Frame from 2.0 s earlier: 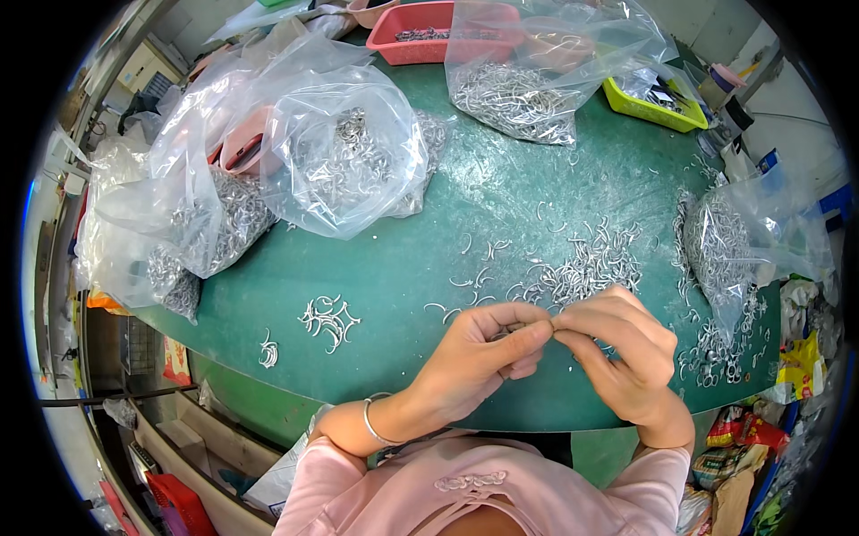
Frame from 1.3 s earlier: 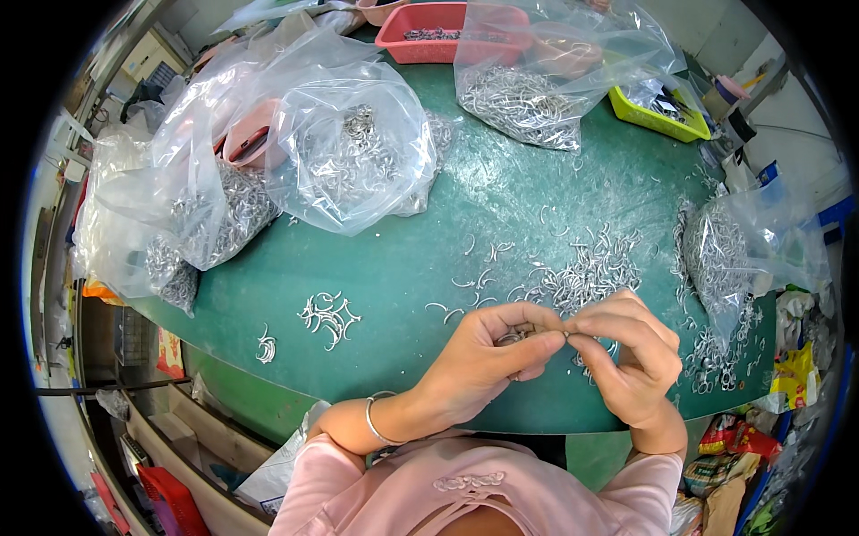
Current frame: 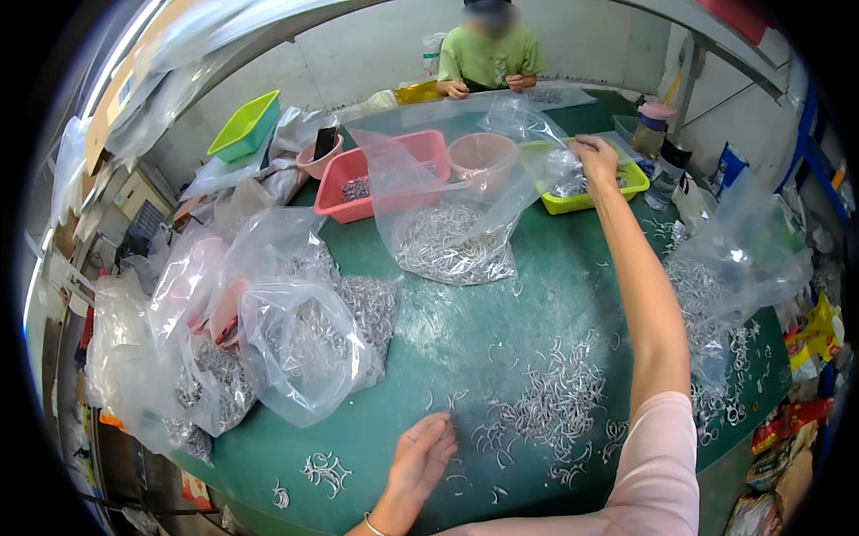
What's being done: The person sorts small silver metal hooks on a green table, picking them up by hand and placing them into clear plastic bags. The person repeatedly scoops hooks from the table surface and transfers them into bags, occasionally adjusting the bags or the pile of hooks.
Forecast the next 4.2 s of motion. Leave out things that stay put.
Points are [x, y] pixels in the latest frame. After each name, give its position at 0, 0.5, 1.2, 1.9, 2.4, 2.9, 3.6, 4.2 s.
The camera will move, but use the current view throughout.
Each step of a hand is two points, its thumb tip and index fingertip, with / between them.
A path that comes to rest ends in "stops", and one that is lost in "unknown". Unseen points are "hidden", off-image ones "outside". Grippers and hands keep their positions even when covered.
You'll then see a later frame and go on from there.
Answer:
handful of silver metal hooks: hidden hidden hidden [414, 497] [397, 511] [415, 508] [426, 500] [434, 509]
left hand: [441, 421]/[448, 418] [425, 431]/[436, 421] [427, 443]/[438, 434] [413, 494]/[410, 454] [407, 512]/[408, 477] [413, 507]/[420, 475] [415, 487]/[439, 467] [425, 495]/[440, 471]
right hand: [568, 143]/[572, 136] [541, 128]/[538, 126] [532, 126]/[538, 117] [531, 428]/[529, 400] [468, 433]/[469, 427] [481, 456]/[482, 450] [455, 464]/[454, 450] [508, 411]/[510, 396]

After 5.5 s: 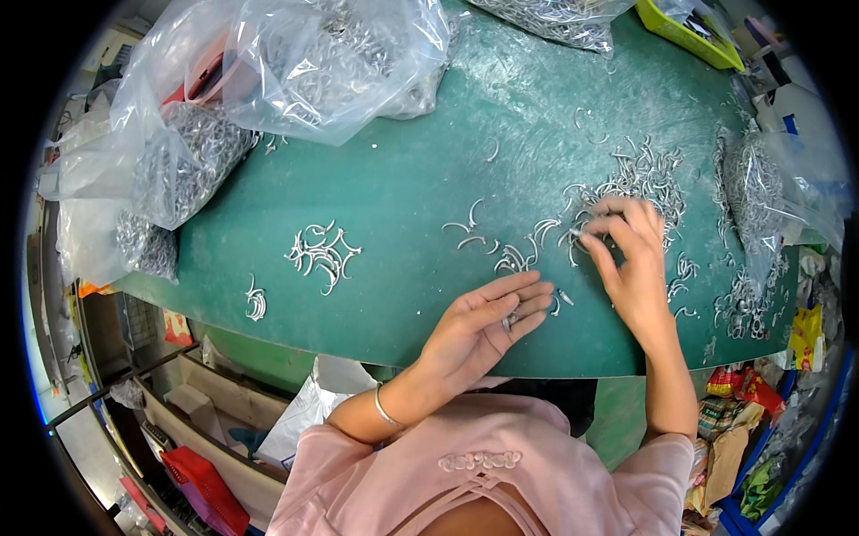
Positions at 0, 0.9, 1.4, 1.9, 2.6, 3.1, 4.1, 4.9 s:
loose pile of silver metal hooks: [635, 190] [627, 207] [631, 208] [630, 209] [628, 212] [628, 212] [584, 237] [575, 230]
left hand: [510, 286]/[538, 270] [506, 295]/[529, 277] [524, 316]/[543, 283] [524, 315]/[547, 287] [515, 310]/[540, 285] [519, 301]/[546, 287] [508, 302]/[531, 281] [520, 307]/[544, 307]
right hand: [587, 244]/[593, 234] [608, 246]/[620, 223] [581, 248]/[588, 232] [619, 249]/[618, 240] [594, 264]/[604, 261] [558, 293]/[567, 282] [643, 261]/[645, 249] [603, 283]/[610, 260]

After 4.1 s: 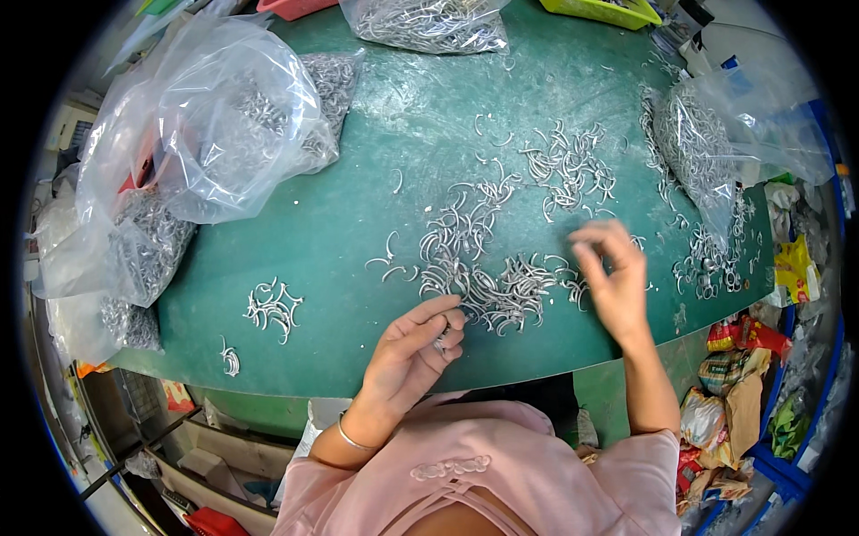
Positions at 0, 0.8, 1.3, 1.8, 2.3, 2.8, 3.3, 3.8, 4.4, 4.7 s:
handful of silver metal hooks: [442, 340] [444, 351] [435, 347] [414, 354] [412, 354] [423, 355] [423, 351] [430, 356] [402, 354] [406, 358]
loose pile of silver metal hooks: [507, 241] [495, 236] [497, 225] [491, 229] [491, 229] [491, 229] [491, 229] [491, 229] [496, 237] [515, 219]
left hand: [437, 321]/[457, 297] [449, 323]/[475, 319] [433, 319]/[462, 302] [413, 319]/[443, 308] [405, 318]/[442, 315] [425, 320]/[466, 304] [425, 322]/[461, 298] [433, 322]/[468, 298] [406, 319]/[426, 328] [414, 323]/[439, 314]
right hand: [576, 249]/[576, 237] [539, 281]/[539, 257] [480, 275]/[483, 265] [490, 268]/[491, 258] [502, 259]/[504, 249] [492, 294]/[493, 285] [481, 313]/[478, 300] [480, 322]/[471, 309] [492, 324]/[491, 287] [548, 279]/[546, 260]

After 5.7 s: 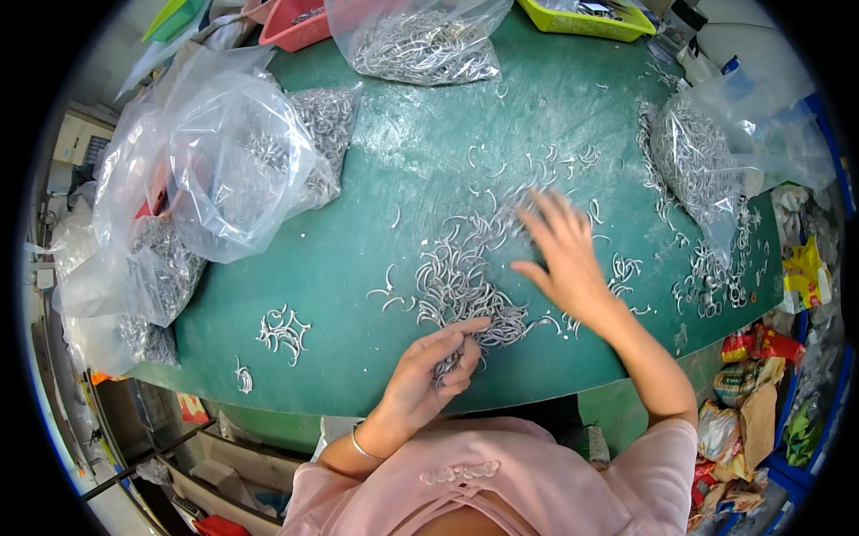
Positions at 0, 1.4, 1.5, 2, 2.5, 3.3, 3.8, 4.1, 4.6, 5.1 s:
handful of silver metal hooks: [447, 364] [425, 370] [430, 370] [440, 371] [443, 373] [450, 349] [465, 367] [458, 382] [450, 379] [465, 375]
loose pile of silver metal hooks: [483, 268] [477, 280] [477, 279] [483, 281] [483, 281] [483, 281] [504, 278] [512, 277] [500, 277] [506, 270]
left hand: [458, 333]/[484, 321] [431, 341]/[457, 326] [437, 342]/[464, 329] [451, 342]/[477, 333] [456, 343]/[479, 333] [455, 313]/[479, 289] [474, 340]/[500, 334] [474, 351]/[494, 331] [464, 348]/[487, 331] [481, 346]/[506, 328]
right hand: [521, 262]/[524, 214] [536, 282]/[537, 267] [532, 263]/[533, 253] [535, 253]/[540, 246] [543, 245]/[544, 237] [537, 239]/[547, 231] [545, 311]/[548, 282] [602, 271]/[607, 253] [582, 265]/[580, 261] [587, 288]/[588, 272]

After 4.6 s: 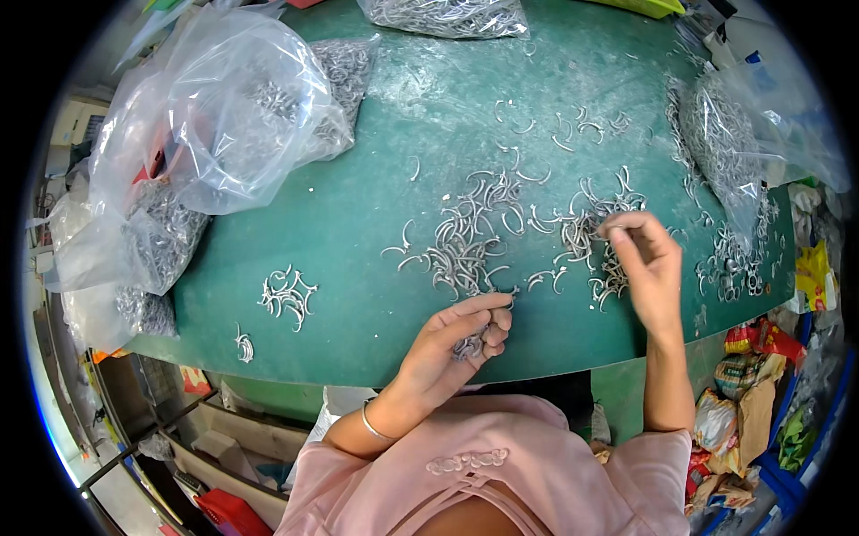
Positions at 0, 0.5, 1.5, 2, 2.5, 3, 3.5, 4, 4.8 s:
handful of silver metal hooks: [468, 347] [484, 343] [487, 334] [487, 334] [486, 339] [518, 349] [502, 346] [452, 346] [458, 346]
loose pile of silver metal hooks: [526, 239] [533, 232] [520, 239] [514, 240] [501, 244] [501, 244] [501, 244] [521, 236] [521, 237]
left hand: [485, 314]/[509, 296] [504, 312]/[529, 294] [496, 308]/[522, 290] [493, 307]/[519, 290] [495, 308]/[523, 300] [524, 314]/[559, 314] [514, 306]/[540, 319] [461, 309]/[470, 342] [465, 320]/[491, 303]
right hand: [612, 232]/[609, 228] [615, 256]/[618, 239] [542, 239]/[531, 212] [595, 302]/[619, 256] [619, 270]/[633, 262] [607, 260]/[621, 251] [570, 291]/[576, 248] [602, 233]/[603, 215] [582, 253]/[591, 243]

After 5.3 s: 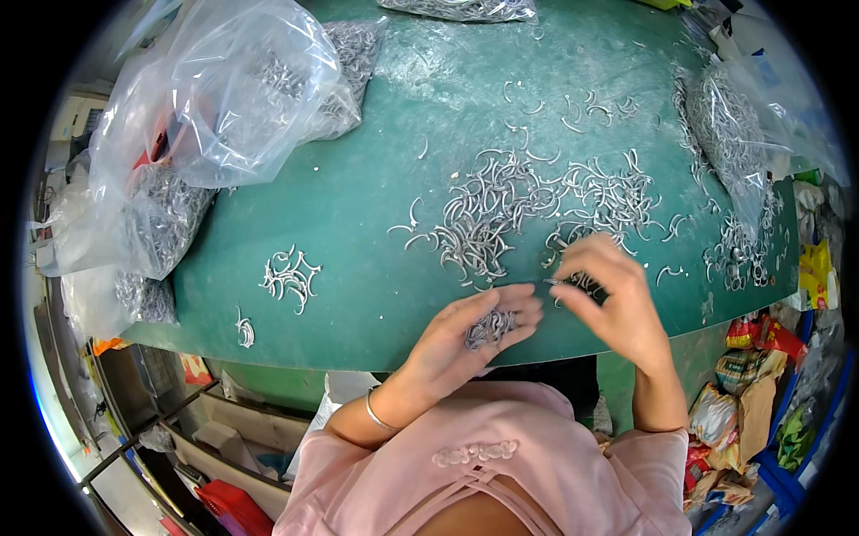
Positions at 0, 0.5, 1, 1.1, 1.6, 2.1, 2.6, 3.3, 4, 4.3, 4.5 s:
handful of silver metal hooks: [490, 327] [479, 338] [449, 345] [447, 344] [426, 334] [424, 327] [425, 327] [435, 326] stops
loose pile of silver metal hooks: [537, 214] [537, 214] [533, 210] [537, 212] [560, 210] [569, 226] [589, 206] [589, 206] [554, 222] [542, 229] [537, 232]
small silver metal hook: hidden hidden hidden hidden hidden [469, 226] [472, 224] [535, 224] hidden hidden hidden
left hand: [487, 293]/[526, 290] [482, 294]/[512, 296] [466, 312]/[487, 298] [461, 313]/[482, 295] [435, 298]/[460, 294] [433, 296]/[457, 291] [434, 293]/[458, 286] [444, 291]/[465, 283] [442, 293]/[462, 283] stops
right hand: [562, 290]/[570, 274] [533, 303]/[536, 286] [547, 229]/[545, 208] [576, 209]/[577, 195] [495, 259]/[487, 234] [558, 220]/[560, 193] [482, 236]/[487, 218] [545, 239]/[524, 211] [503, 247]/[499, 225] [553, 278]/[550, 256] [538, 286]/[536, 230]

